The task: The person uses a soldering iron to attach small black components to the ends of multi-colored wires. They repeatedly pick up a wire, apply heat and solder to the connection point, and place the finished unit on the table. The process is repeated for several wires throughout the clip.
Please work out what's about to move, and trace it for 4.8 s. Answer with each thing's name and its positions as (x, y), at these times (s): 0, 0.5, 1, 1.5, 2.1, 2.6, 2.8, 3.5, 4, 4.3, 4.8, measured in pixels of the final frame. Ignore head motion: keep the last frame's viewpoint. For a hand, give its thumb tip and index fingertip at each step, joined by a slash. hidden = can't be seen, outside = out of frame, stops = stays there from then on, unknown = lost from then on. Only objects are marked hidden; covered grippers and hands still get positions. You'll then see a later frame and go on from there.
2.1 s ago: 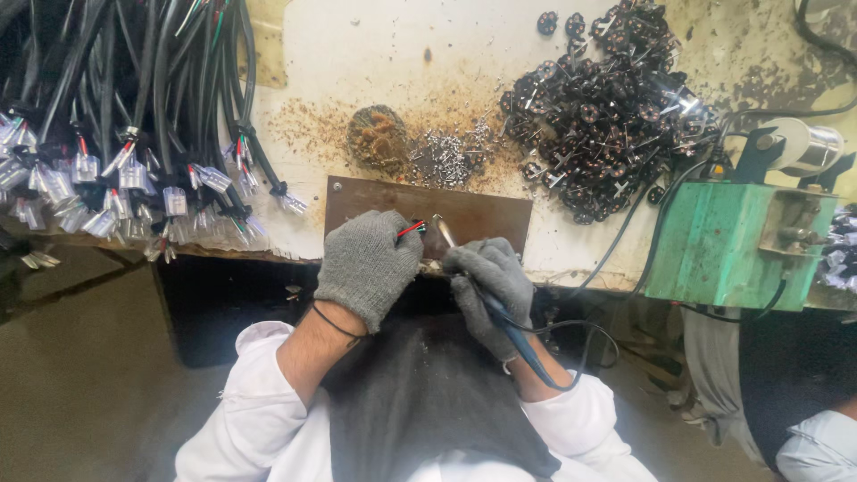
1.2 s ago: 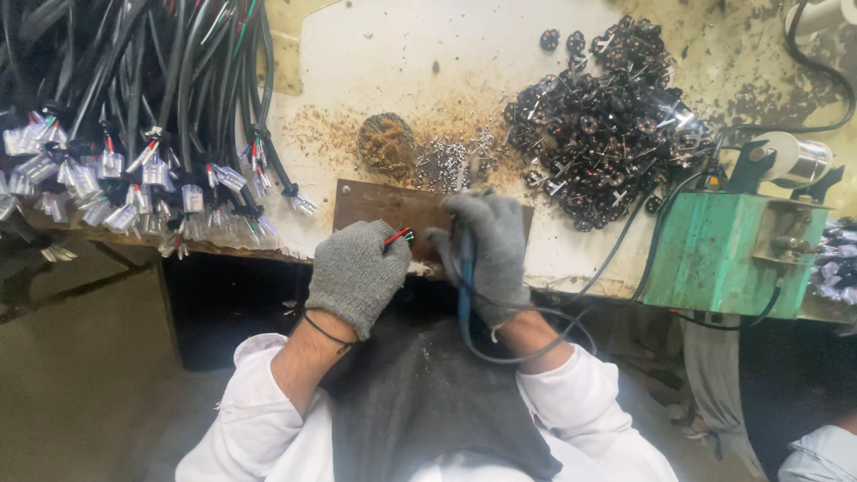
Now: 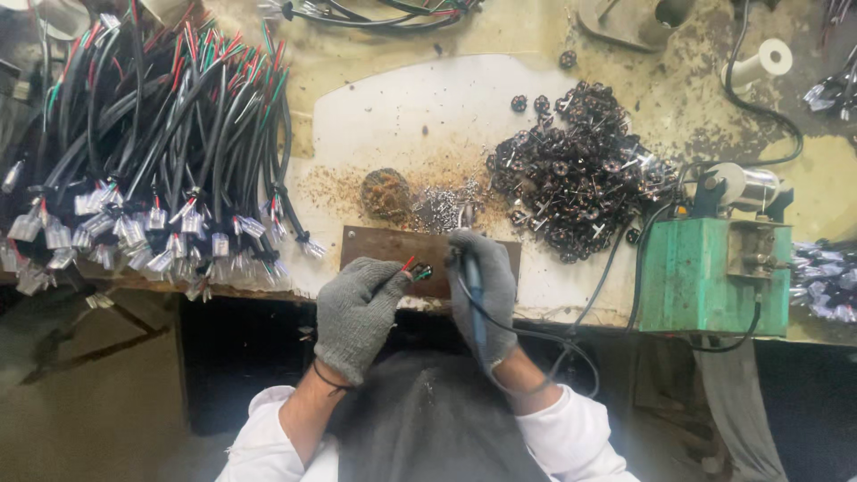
blue-handled soldering iron: (471, 274) (488, 312) (480, 299) (481, 301) (500, 284) (496, 294) (494, 293) (486, 299) (503, 314) (498, 309) (495, 300)
black cable with colored wires: (399, 272) (426, 293) (421, 293) (423, 295) (386, 254) (383, 245) (384, 246) (423, 282) (429, 288) (448, 313) (432, 299)
small round black component: (423, 272) hidden hidden hidden (397, 265) (392, 244) (392, 246) (431, 269) (466, 289) (457, 289) (439, 285)
left hand: (405, 275)/(401, 266) (429, 302)/(429, 287) (419, 303)/(419, 291) (421, 302)/(421, 290) (383, 263)/(382, 263) (371, 227)/(369, 233) (373, 228)/(369, 236) (420, 289)/(419, 277) (422, 292)/(430, 292) (446, 335)/(443, 315) (426, 305)/(426, 295)
right hand: (449, 250)/(456, 231) (440, 294)/(450, 282) (439, 300)/(436, 274) (439, 298)/(443, 278) (465, 257)/(474, 242) (463, 265)/(472, 256) (462, 267)/(473, 257) (434, 283)/(440, 267) (457, 307)/(485, 287) (462, 304)/(472, 281) (449, 300)/(455, 274)

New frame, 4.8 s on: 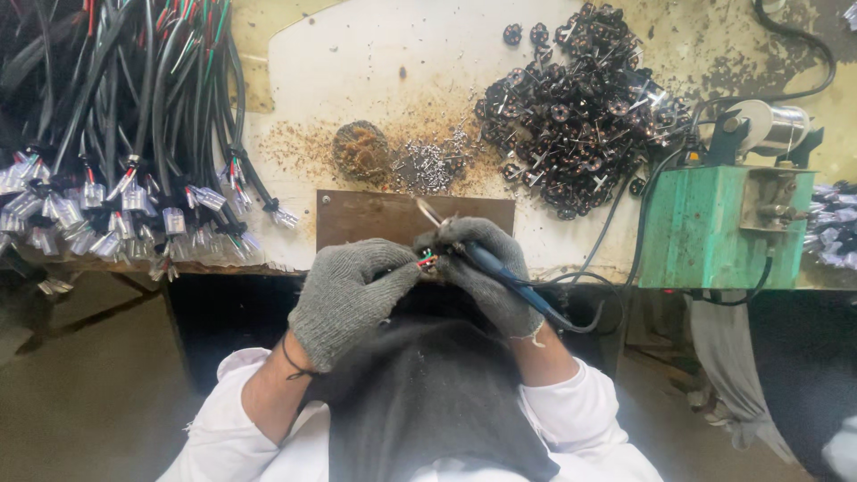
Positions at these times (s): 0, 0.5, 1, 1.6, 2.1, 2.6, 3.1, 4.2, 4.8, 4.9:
blue-handled soldering iron: (487, 262) (461, 252) (462, 253) (462, 250) (484, 248) (485, 302) (476, 311) (488, 307) (483, 314) (487, 314)
black cable with colored wires: (420, 264) (424, 234) (420, 232) stops
small round black component: (427, 249) (428, 227) (431, 230) (430, 230) (427, 229) stops
left hand: (414, 271)/(414, 259) (419, 242)/(412, 249) (422, 242)/(412, 248) (422, 238)/(412, 244) stops
right hand: (438, 265)/(444, 237) (436, 235)/(439, 209) (435, 242)/(438, 212) (433, 244)/(436, 214) (446, 240)/(460, 201) (455, 280)/(456, 261) (446, 286)/(442, 264) stops

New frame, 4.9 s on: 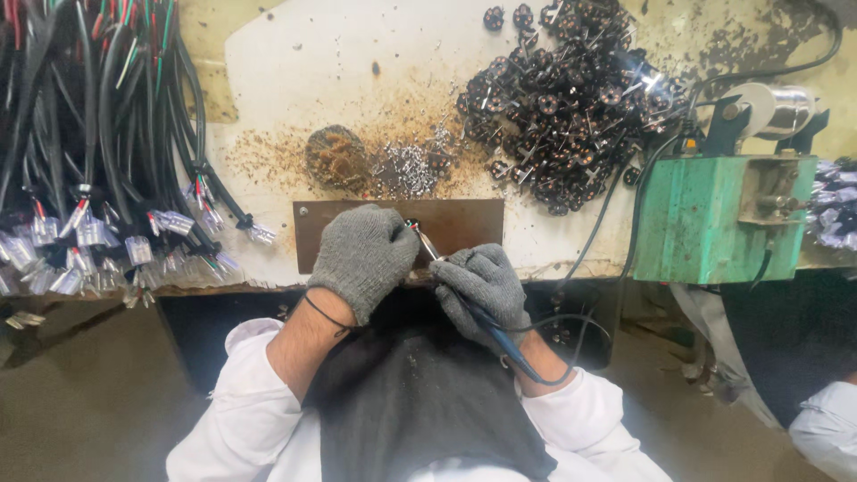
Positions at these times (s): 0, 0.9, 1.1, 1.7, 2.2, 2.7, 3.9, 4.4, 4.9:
blue-handled soldering iron: (479, 315) (485, 309) (480, 307) (457, 242) (446, 190) (473, 222) (438, 249) (415, 246) (413, 234)
black cable with colored wires: (404, 225) (405, 225) (404, 224) (372, 232) (374, 228) (379, 229) (380, 226) (372, 242) (363, 260)
small round black component: (411, 224) (411, 223) (411, 221) (379, 232) stops
left hand: (408, 230)/(394, 239) (414, 229)/(396, 238) (412, 229)/(395, 236) (377, 237)/(366, 243) (382, 236)/(370, 242) (381, 234)/(371, 242) (383, 233)/(372, 239) (386, 236)/(371, 244) (366, 274)/(358, 258)
right hand: (440, 285)/(435, 266) (443, 280)/(440, 259) (444, 279)/(440, 258) (420, 220)/(429, 192) (437, 154)/(424, 143) (469, 195)/(446, 186) (411, 222)/(419, 198) (392, 229)/(397, 200) (394, 226)/(399, 191)

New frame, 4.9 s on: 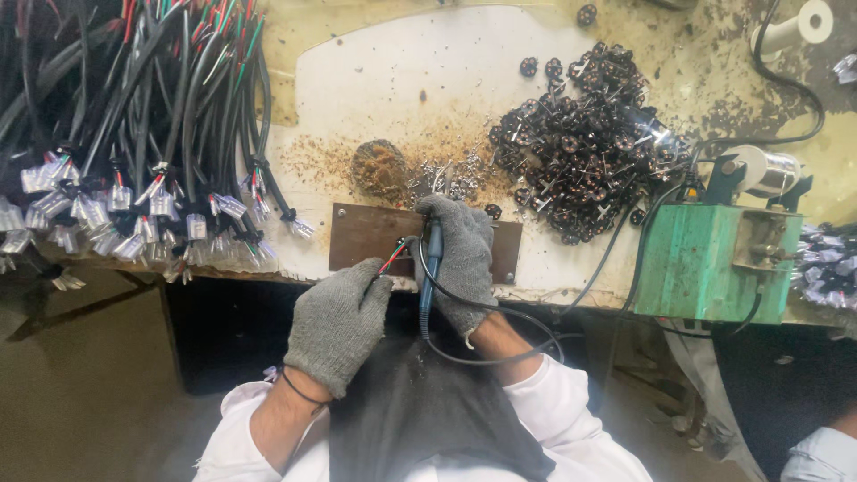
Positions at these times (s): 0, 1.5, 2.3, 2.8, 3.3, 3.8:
blue-handled soldering iron: (433, 249) (562, 278) (442, 283) (471, 272) (499, 249) (568, 277)
black cable with colored wires: hidden hidden hidden (254, 96) (293, 34) (453, 297)
right hand: (415, 240)/(425, 207) (531, 252)/(552, 232) (425, 261)/(427, 250) (453, 234)/(461, 230) (480, 215)/(486, 211) (512, 242)/(510, 230)

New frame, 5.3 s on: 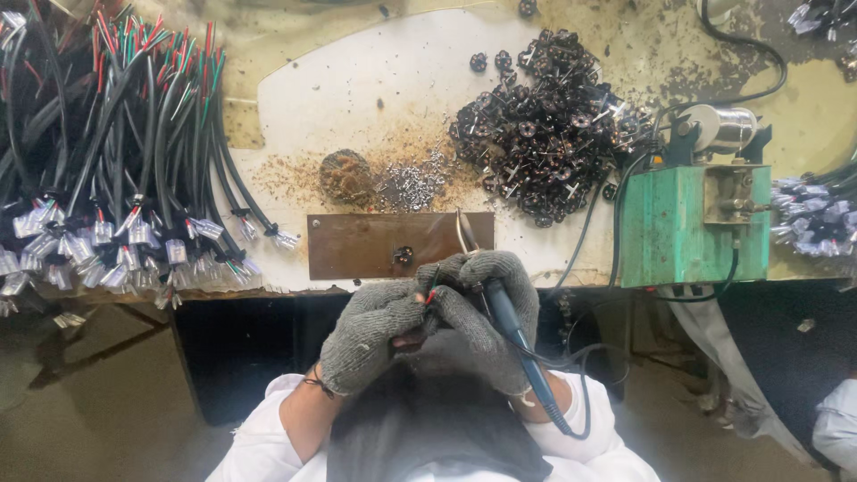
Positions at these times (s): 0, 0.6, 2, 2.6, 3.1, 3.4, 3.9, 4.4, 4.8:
blue-handled soldering iron: (499, 304) (504, 298) (482, 299) (468, 270) (445, 275) (439, 288) (440, 274) stops
black cable with colored wires: (418, 305) (398, 311) (389, 299) (316, 241) (324, 215) (322, 215) (374, 265) (384, 269) (386, 267)
left hand: (417, 300)/(431, 309) (407, 322)/(408, 309) (403, 289)/(402, 279) (336, 218)/(334, 221) (339, 202)/(334, 211) (339, 200)/(333, 211) (391, 256)/(389, 255) (400, 261)/(397, 266) (399, 261)/(397, 264)
right hand: (445, 298)/(465, 276) (446, 288)/(469, 267) (429, 288)/(452, 274) (432, 243)/(445, 232) (415, 254)/(420, 241) (412, 262)/(415, 250) (409, 267)/(418, 241) stops

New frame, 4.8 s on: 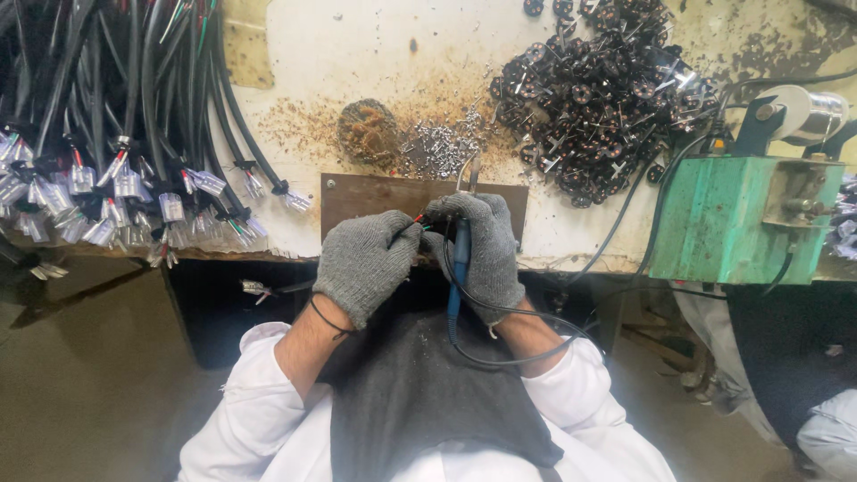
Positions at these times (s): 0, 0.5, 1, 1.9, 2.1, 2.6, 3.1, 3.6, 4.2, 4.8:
blue-handled soldering iron: (462, 244) (480, 243) (476, 242) (480, 313) (478, 314) (491, 308) stops
right hand: (424, 236)/(444, 205) (450, 218)/(461, 198) (446, 219)/(457, 189) (445, 281)/(436, 265) (444, 280)/(433, 267) (451, 276)/(441, 257) (451, 277)/(445, 258) (456, 278)/(451, 263) (447, 284)/(441, 274) (452, 283)/(446, 267)

